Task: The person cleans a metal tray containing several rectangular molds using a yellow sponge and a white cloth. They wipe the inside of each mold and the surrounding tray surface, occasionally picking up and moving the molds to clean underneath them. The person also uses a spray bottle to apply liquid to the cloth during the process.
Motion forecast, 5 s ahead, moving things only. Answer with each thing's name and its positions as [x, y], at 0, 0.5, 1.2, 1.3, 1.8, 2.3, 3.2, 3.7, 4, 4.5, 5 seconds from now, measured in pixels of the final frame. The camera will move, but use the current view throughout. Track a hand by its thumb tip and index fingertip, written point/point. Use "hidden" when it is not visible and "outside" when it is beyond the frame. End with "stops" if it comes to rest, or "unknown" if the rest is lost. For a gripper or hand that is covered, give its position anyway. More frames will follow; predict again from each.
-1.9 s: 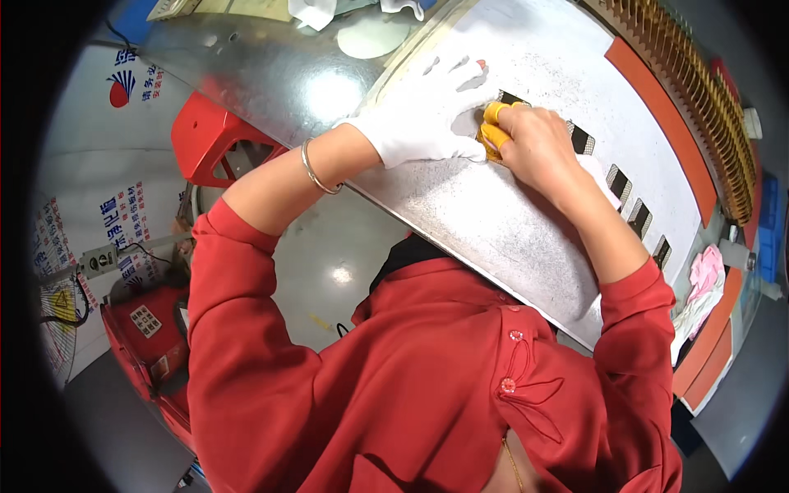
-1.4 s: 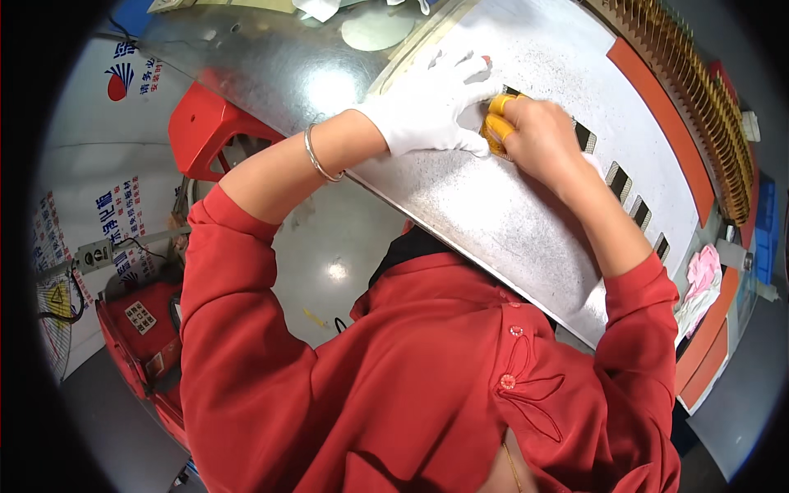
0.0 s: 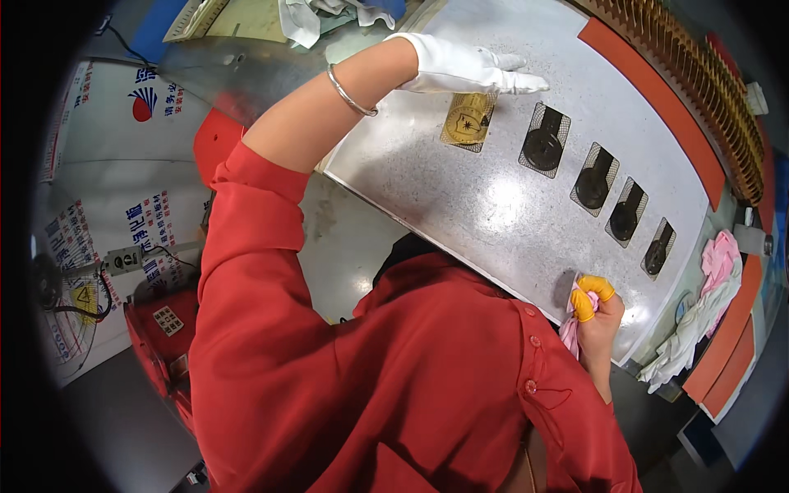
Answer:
small pink cloth: [572, 328] [582, 181] [597, 185] [589, 196] [579, 334] [577, 326] [578, 325] [578, 326] [576, 325] stops
left hand: [532, 91]/[535, 77] [460, 100]/[485, 77] [461, 102]/[484, 77] [465, 104]/[488, 79] [558, 106]/[543, 82] [543, 90]/[552, 81] [624, 93]/[577, 82] [601, 75]/[570, 68] [618, 115]/[595, 95] [628, 113]/[607, 102] [625, 146]/[603, 113]
right hand: [572, 293]/[574, 286] [486, 147]/[486, 141] [478, 148]/[478, 146] [483, 181]/[486, 180] [579, 307]/[583, 296] [575, 303]/[578, 294] [573, 302]/[578, 295] [576, 299]/[579, 293] [576, 295]/[577, 290] [569, 299]/[572, 295] [569, 298]/[572, 294]

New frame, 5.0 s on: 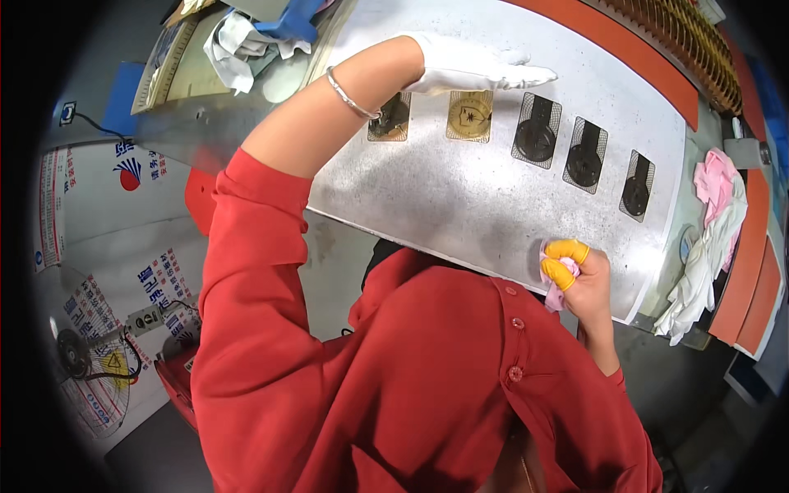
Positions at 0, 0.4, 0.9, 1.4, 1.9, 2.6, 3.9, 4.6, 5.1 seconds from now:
small pink cloth: [555, 286] [556, 289] [559, 295] [602, 198] [608, 206] [618, 218] [588, 309] stops
left hand: [546, 86]/[528, 63] [562, 89]/[549, 65] [529, 89]/[520, 60] [457, 126]/[464, 74] [459, 120]/[464, 68] [473, 83]/[471, 61] [622, 106]/[604, 84] [625, 140]/[585, 87] [670, 163]/[654, 140]
right hand: [543, 264]/[545, 259] [545, 262]/[546, 257] [532, 232]/[536, 225] [484, 129]/[483, 121] [483, 133]/[485, 129] [509, 153]/[515, 146] [588, 280]/[589, 276] [587, 280]/[588, 274] [583, 275]/[583, 272]

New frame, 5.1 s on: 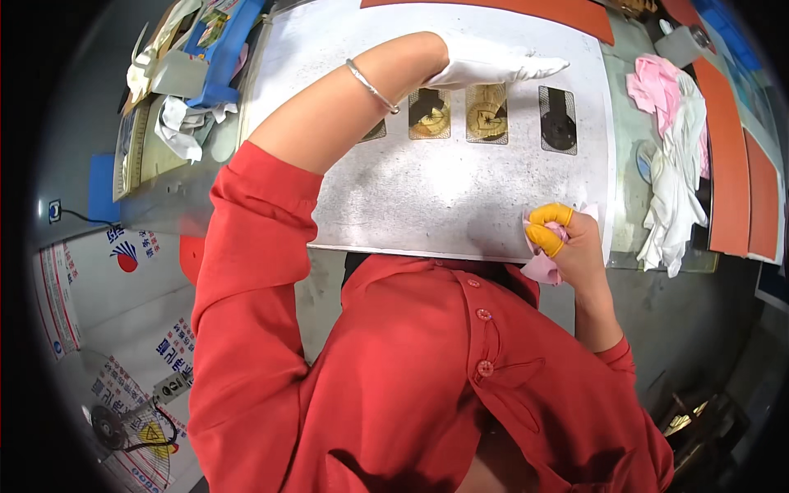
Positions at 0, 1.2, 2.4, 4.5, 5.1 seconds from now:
small pink cloth: [544, 263] [736, 113] hidden [588, 263] [596, 270]
left hand: [563, 76]/[552, 64] [556, 60]/[539, 58] [481, 137]/[472, 67] [607, 103]/[566, 75] [668, 112]/[640, 92]
right hand: [527, 228]/[527, 226] [709, 35]/[712, 31] [500, 105]/[503, 101] [575, 227]/[574, 224] [574, 229]/[573, 225]

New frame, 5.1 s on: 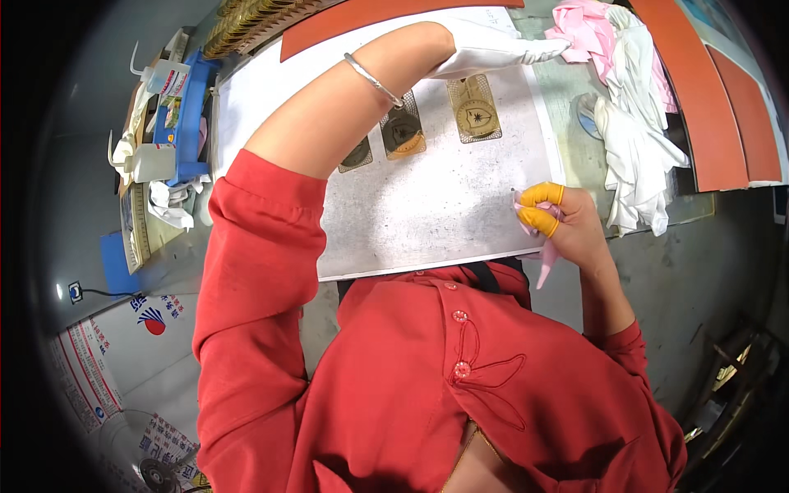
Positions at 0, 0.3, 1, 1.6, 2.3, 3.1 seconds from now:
small pink cloth: [546, 253] [547, 247] [677, 245] [728, 133] stops
white cloth: [636, 179] [636, 179] [636, 179] [636, 179] [398, 228] [281, 201]
round blue-grey disc: [589, 116] [589, 116] [589, 116] [589, 116] [392, 157] [250, 109]
left hand: [577, 53]/[555, 44] [566, 44]/[548, 38] [546, 36]/[536, 36] [451, 149]/[433, 73] [384, 180]/[380, 121] [296, 218]/[287, 162]
right hand: [520, 214]/[519, 210] [522, 216]/[521, 212] [696, 179]/[692, 177] [635, 116]/[640, 100] [393, 180]/[388, 154] [221, 146]/[229, 164]

